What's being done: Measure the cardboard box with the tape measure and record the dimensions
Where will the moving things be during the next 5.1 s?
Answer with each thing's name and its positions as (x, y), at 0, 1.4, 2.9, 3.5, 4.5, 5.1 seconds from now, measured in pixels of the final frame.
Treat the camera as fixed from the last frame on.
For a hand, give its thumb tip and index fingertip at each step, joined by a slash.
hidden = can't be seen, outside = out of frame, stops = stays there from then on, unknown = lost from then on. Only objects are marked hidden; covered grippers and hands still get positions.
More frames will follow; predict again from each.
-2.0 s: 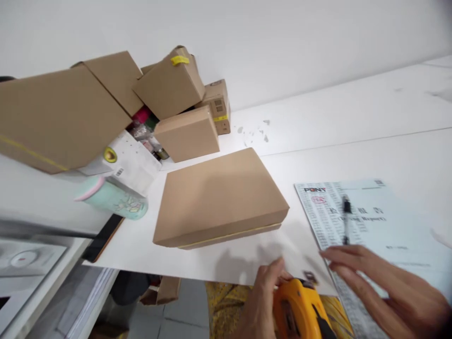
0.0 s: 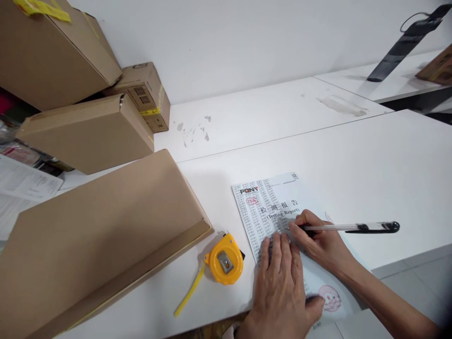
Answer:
yellow tape measure: (225, 261) (225, 261) (225, 261) (225, 261) (247, 288) outside
black and white pen: (347, 228) (351, 223) (352, 220) (349, 220) (312, 285) (312, 285)
left hand: (328, 293)/(293, 242) (326, 295)/(293, 243) (327, 296)/(294, 243) (327, 297)/(294, 243) (259, 312)/(232, 250) unknown
right hand: (289, 223)/(300, 233) (289, 221)/(303, 233) (294, 219)/(305, 230) (294, 219)/(306, 231) (280, 253)/(260, 255) (195, 149)/(211, 171)

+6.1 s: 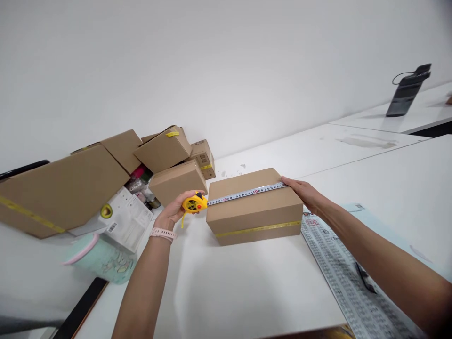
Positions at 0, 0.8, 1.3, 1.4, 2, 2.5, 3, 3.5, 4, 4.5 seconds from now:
yellow tape measure: (195, 203) (196, 198) (196, 196) (196, 197) (216, 255) (265, 226) (260, 214) (284, 271) (251, 276) (198, 301)
left hand: (198, 190)/(203, 193) (199, 188)/(204, 189) (201, 187)/(205, 187) (202, 187)/(205, 187) (216, 235)/(228, 234) (251, 198)/(263, 212) (249, 194)/(263, 205) (269, 242)/(276, 243) (247, 261)/(245, 242) (193, 283)/(189, 271)
right hand: (280, 177)/(277, 187) (278, 180)/(278, 190) (278, 180)/(281, 192) (277, 180)/(282, 193) (246, 169)/(262, 175) (243, 160)/(245, 172) (238, 174)/(241, 181) (239, 181)/(235, 181) (254, 160)/(250, 160) (297, 199)/(287, 195)

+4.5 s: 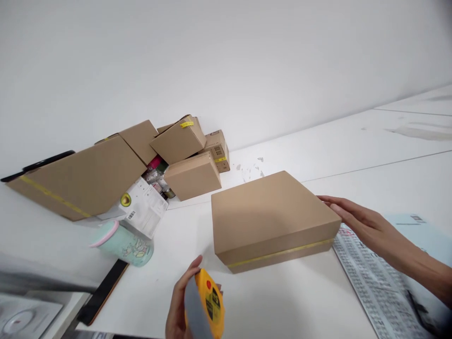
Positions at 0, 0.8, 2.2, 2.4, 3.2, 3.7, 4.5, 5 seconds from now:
yellow tape measure: (208, 303) (225, 284) (272, 287) (262, 270) (271, 249) (303, 287) outside outside
left hand: (204, 289)/(200, 272) (216, 262)/(218, 255) (276, 247)/(281, 261) (261, 228)/(274, 249) (265, 218)/(279, 228) (301, 266)/(293, 238) outside/(297, 309) outside
right hand: (331, 204)/(315, 198) (322, 223)/(318, 205) (265, 163)/(264, 168) (269, 168)/(271, 173) (269, 169)/(274, 175) (265, 175)/(269, 182) (270, 195)/(269, 198) (274, 234)/(270, 224)

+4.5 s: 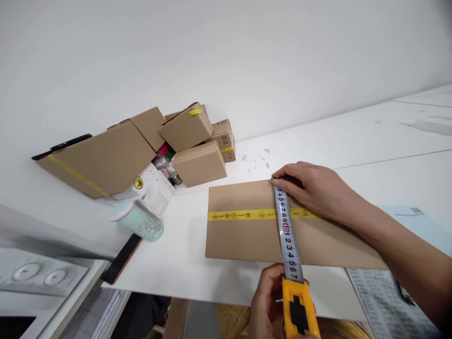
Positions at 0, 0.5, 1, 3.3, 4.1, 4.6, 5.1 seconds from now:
yellow tape measure: (300, 312) outside outside hidden (259, 264) stops
black and white pen: (401, 290) (401, 290) (401, 290) (401, 290) outside outside (451, 227)
left hand: outside/(291, 275) outside/(308, 319) outside unknown
right hand: (275, 180)/(274, 183) (277, 211)/(274, 205) (283, 219)/(277, 218) (450, 265)/(406, 246) (436, 240)/(423, 243) (383, 220)/(383, 229) (380, 223)/(398, 238)

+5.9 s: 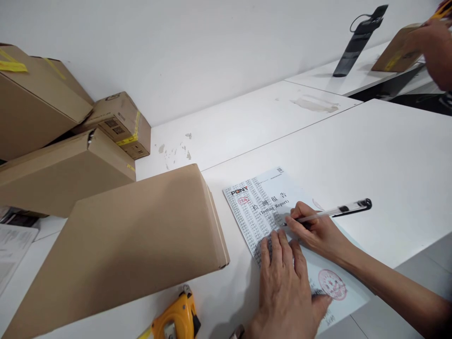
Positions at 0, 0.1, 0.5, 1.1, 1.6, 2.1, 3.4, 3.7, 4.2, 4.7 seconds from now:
black and white pen: (328, 213) (329, 213) (330, 213) (330, 211) (331, 209) (331, 211) (332, 209) (333, 209) (345, 212) (288, 234)
left hand: (336, 294)/(293, 242) (335, 294)/(294, 242) (334, 293)/(293, 242) (335, 294)/(293, 242) (334, 293)/(293, 242) (334, 293)/(293, 243) (334, 293)/(293, 242) (334, 292)/(292, 242) (334, 294)/(293, 242) (225, 331)/(230, 322)
right hand: (286, 217)/(296, 226) (286, 216)/(297, 226) (284, 215)/(296, 224) (285, 214)/(298, 225) (288, 213)/(298, 224) (287, 213)/(297, 223) (289, 212)/(300, 222) (289, 211)/(301, 222) (293, 206)/(299, 213) (305, 206)/(284, 195)

